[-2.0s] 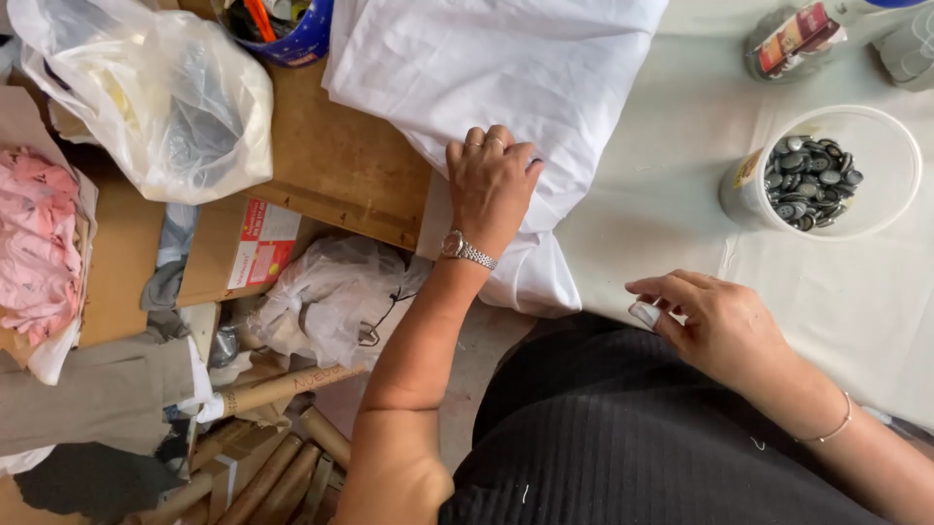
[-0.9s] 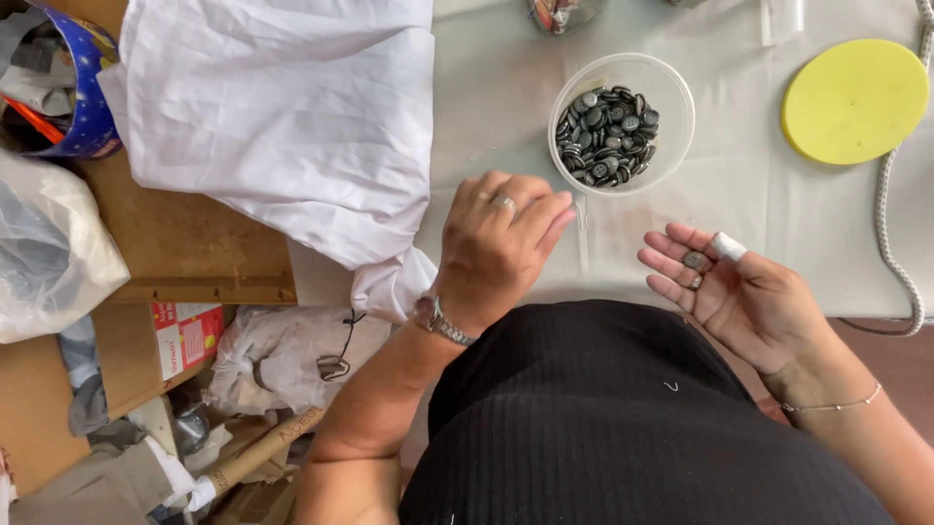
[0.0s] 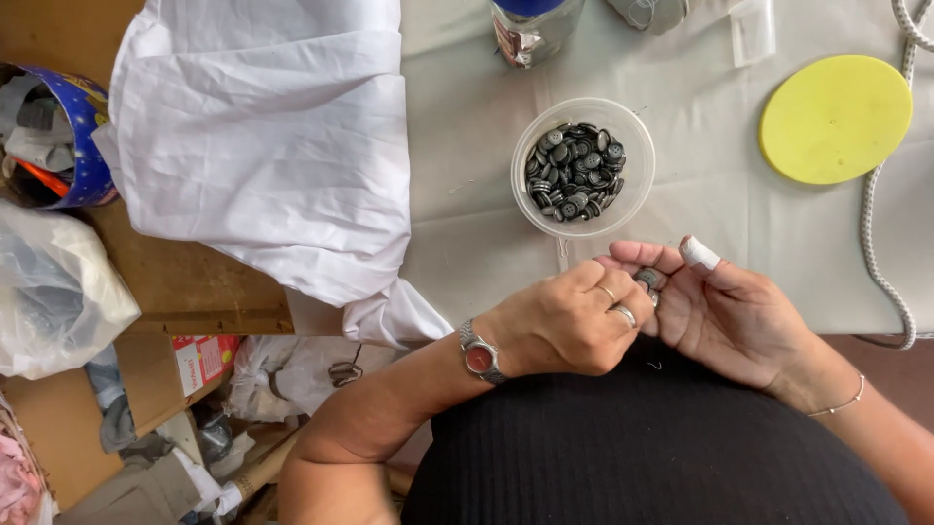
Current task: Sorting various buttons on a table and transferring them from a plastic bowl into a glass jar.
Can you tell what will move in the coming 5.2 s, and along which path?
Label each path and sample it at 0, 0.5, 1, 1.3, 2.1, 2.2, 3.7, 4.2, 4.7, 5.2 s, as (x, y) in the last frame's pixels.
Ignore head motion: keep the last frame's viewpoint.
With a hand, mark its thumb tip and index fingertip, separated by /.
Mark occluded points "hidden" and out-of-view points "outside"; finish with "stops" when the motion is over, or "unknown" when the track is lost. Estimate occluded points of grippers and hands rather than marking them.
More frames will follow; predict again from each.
small black button: hidden hidden hidden hidden (672, 222) (672, 222) (672, 222) (672, 222) (671, 221) (690, 231)
left hand: (645, 302)/(621, 311) (563, 147)/(582, 176) (660, 226)/(669, 211) (670, 282)/(663, 280) (529, 176)/(525, 187) (514, 177)/(531, 206) (549, 165)/(566, 190) (677, 273)/(668, 292) (666, 234)/(667, 230) (674, 256)/(722, 253)
right hand: (688, 243)/(612, 253) (806, 219)/(649, 231) (830, 211)/(664, 224) (689, 291)/(654, 264) (710, 210)/(694, 197) (730, 216)/(724, 199) outside/(926, 215) (730, 252)/(728, 233) (729, 248)/(743, 230) (743, 244)/(739, 229)

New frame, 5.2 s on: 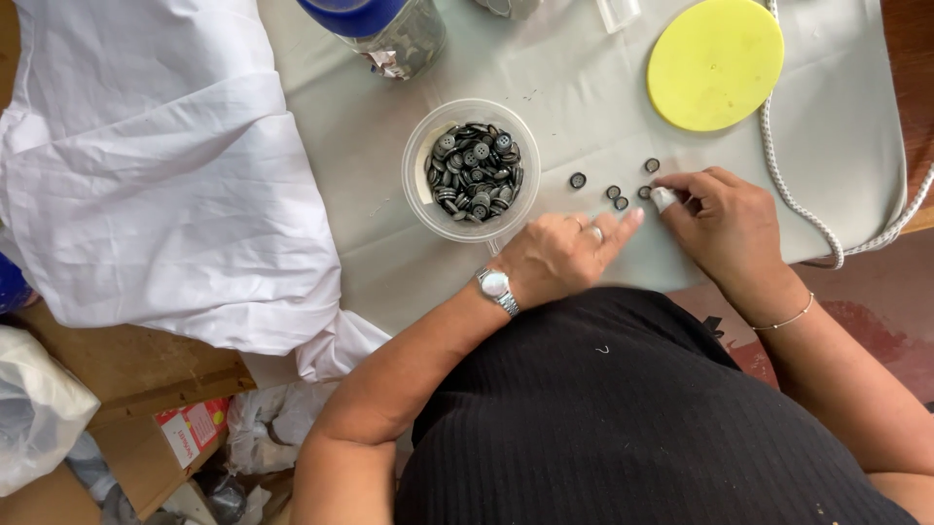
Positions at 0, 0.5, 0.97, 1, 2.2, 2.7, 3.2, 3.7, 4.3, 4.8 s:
left hand: (597, 225)/(638, 212) (391, 149)/(392, 140) (438, 173)/(467, 187) (441, 174)/(471, 187) (470, 192)/(488, 201) (448, 193)/(468, 208) (589, 193)/(596, 201) (553, 211)/(566, 196) (414, 272)/(406, 249) (493, 278)/(379, 192)
right hand: (668, 195)/(660, 182) (723, 212)/(691, 187) (687, 215)/(669, 200) (685, 215)/(668, 200) (669, 218)/(660, 207) (693, 231)/(665, 211) (677, 230)/(662, 216) (666, 240)/(651, 231) (639, 220)/(625, 207) (710, 70)/(711, 33)

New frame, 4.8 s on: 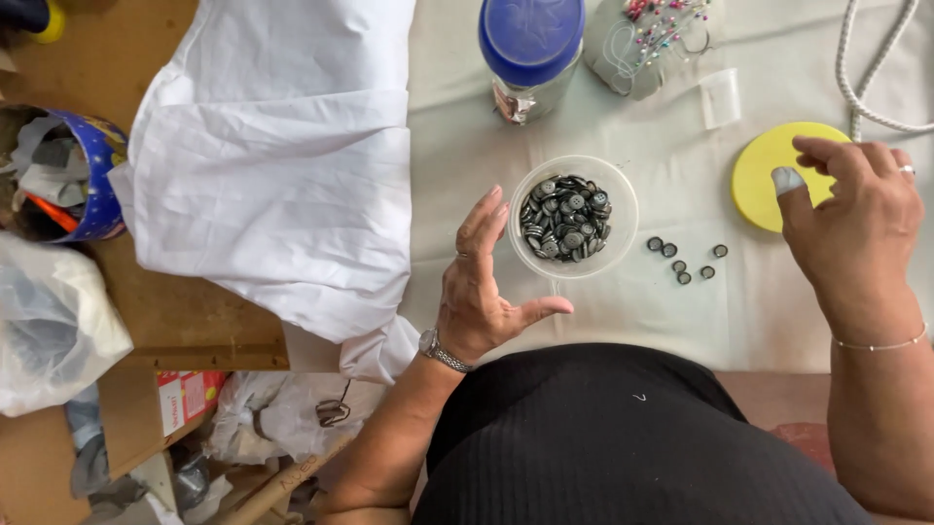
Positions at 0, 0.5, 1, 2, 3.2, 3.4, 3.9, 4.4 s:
clear plastic tub of dark buttons: (571, 217) (571, 218) (576, 215) (582, 214) (570, 214) (556, 224) (675, 183) (808, 63)
yellow round lid: (788, 175) (788, 175) (788, 175) (788, 175) (669, 181) (561, 215) (713, 167) (862, 37)
small clear plastic container: (719, 98) (719, 98) (719, 98) (693, 124) (566, 230) hidden hidden hidden
glass jar: (530, 85) (530, 85) (530, 85) (530, 85) (530, 85) (530, 85) (530, 85) (549, 89)
blue jar lid: (531, 35) (531, 35) (531, 35) (531, 35) (531, 35) (531, 35) (531, 35) outside
left hand: (576, 312)/(500, 211) (569, 275)/(513, 202) (566, 265)/(517, 197) (562, 263)/(520, 199) (562, 265)/(513, 199) (535, 258)/(480, 200) (533, 204)/(463, 136) (553, 87)/(532, 27)
right hand: (794, 178)/(802, 146) (752, 217)/(866, 144) (739, 214)/(812, 143) (678, 155)/(716, 102) (646, 241)/(681, 120) (519, 277)/(531, 176) (669, 242)/(708, 107) (780, 94)/outside

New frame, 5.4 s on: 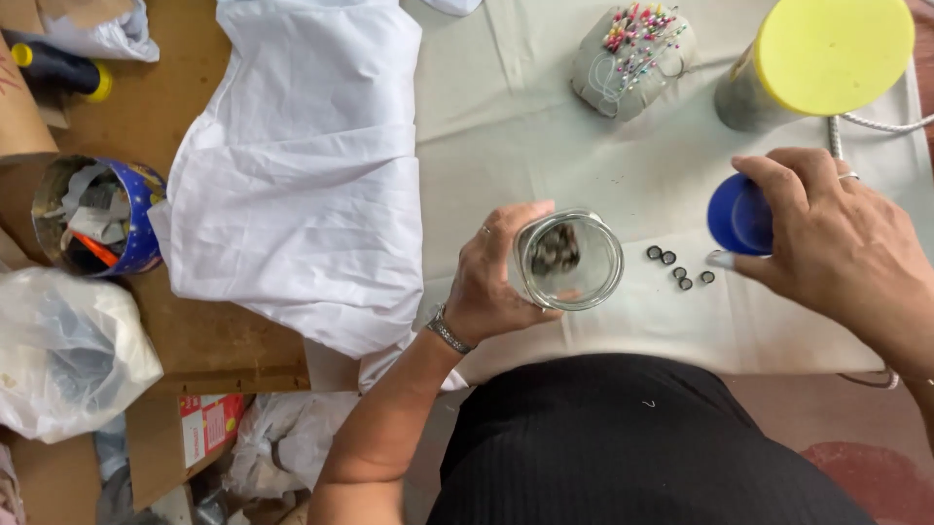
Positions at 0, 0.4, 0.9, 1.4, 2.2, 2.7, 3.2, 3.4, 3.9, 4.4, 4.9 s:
glass jar: (566, 258) (591, 237) (634, 244) (640, 208) (634, 224) (689, 176) (684, 130) stops
blue jar lid: (744, 216) (757, 200) (772, 197) stops
handful of mixed buttons: (555, 251) (583, 240) (616, 228) (668, 206) (521, 190) (523, 194) (527, 211) (536, 218) (551, 235) (549, 232) (555, 229)
left hand: (583, 293)/(544, 213) (602, 259)/(549, 193) (654, 277)/(583, 181) (531, 164)/(563, 155) (485, 154)/(521, 122) (489, 155)/(523, 123) (500, 174)/(536, 145) (512, 180)/(545, 154) (534, 196)/(568, 175) (530, 195)/(565, 173) (531, 192)/(567, 163)
right hand: (728, 271)/(742, 168) (745, 242)/(769, 164) (746, 221)/(668, 185) (644, 251)/(699, 151) (636, 279)/(654, 188) (641, 248)/(665, 160) (642, 192)/(713, 130) (608, 248)/(606, 224) (601, 220)/(579, 212) (719, 202)/(700, 177) (565, 274)/(550, 239)

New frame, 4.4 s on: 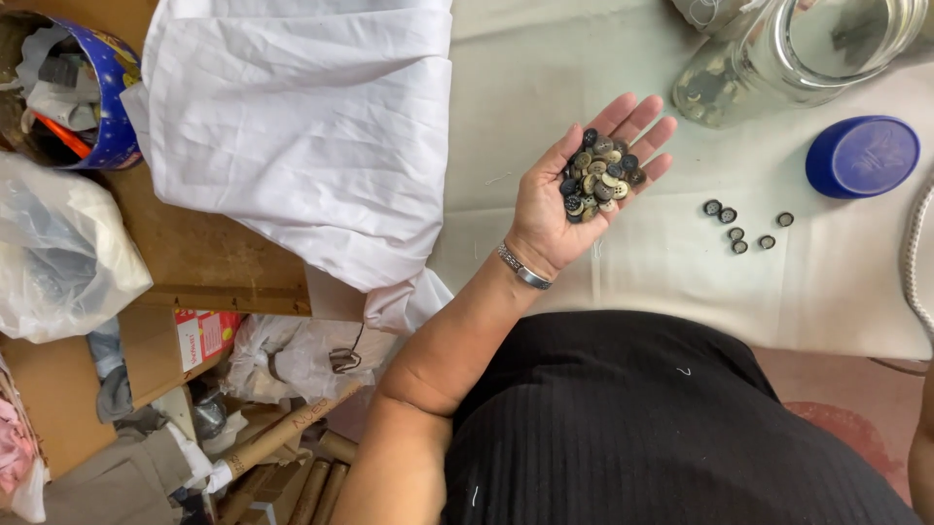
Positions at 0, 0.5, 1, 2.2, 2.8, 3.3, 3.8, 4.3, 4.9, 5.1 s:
handful of mixed buttons: (598, 175) (606, 171) (595, 174) (553, 140) (581, 130) (579, 142) (585, 149) stops
left hand: (583, 125)/(633, 101) (584, 122)/(635, 89) (579, 129)/(628, 101) (527, 103)/(572, 85) (592, 204)/(567, 136) (589, 257)/(582, 193) (563, 136)/(559, 148) (531, 144)/(535, 124) (516, 128)/(510, 147) (507, 127)/(512, 136)
right hand: (814, 158)/(800, 125) (607, 225)/(599, 184) (640, 184)/(616, 171) (603, 198)/(605, 143) (623, 197)/(609, 155) (617, 210)/(595, 176) (649, 238)/(624, 209) (642, 247)/(619, 231) (641, 253)/(616, 236) (636, 255)/(614, 239)

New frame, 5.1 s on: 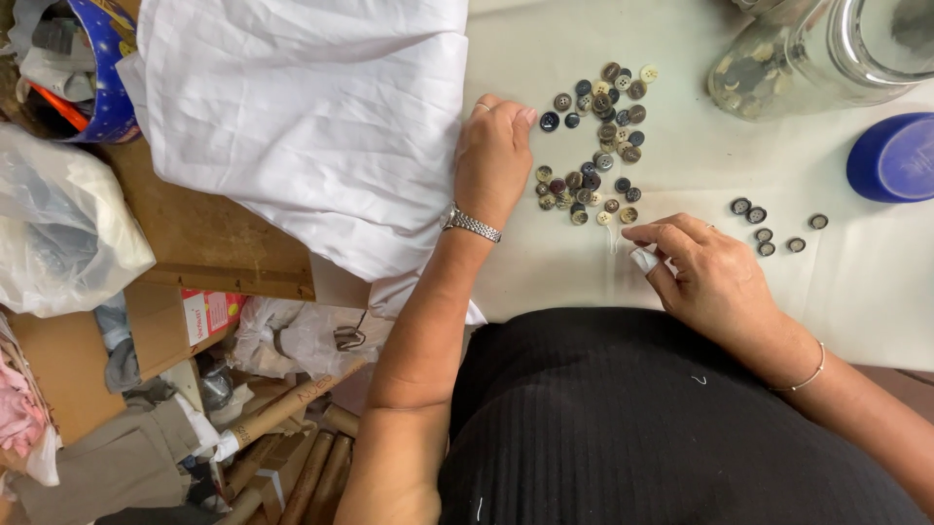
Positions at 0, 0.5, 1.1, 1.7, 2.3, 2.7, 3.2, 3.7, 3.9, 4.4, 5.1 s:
large matte black button: hidden hidden hidden hidden (572, 164) (549, 160) hidden hidden hidden (541, 152) (541, 152)
left hand: (524, 113)/(528, 124) (536, 144)/(541, 106) (574, 192)/(563, 206) (558, 171)/(577, 192) (562, 164)/(560, 178) (539, 160)/(531, 179) (567, 131)/(612, 107) (555, 142)/(587, 134) (573, 155)/(597, 147) (553, 213)/(547, 227) (558, 227)/(612, 210)
right hand: (654, 256)/(632, 238) (651, 254)/(636, 220) stops

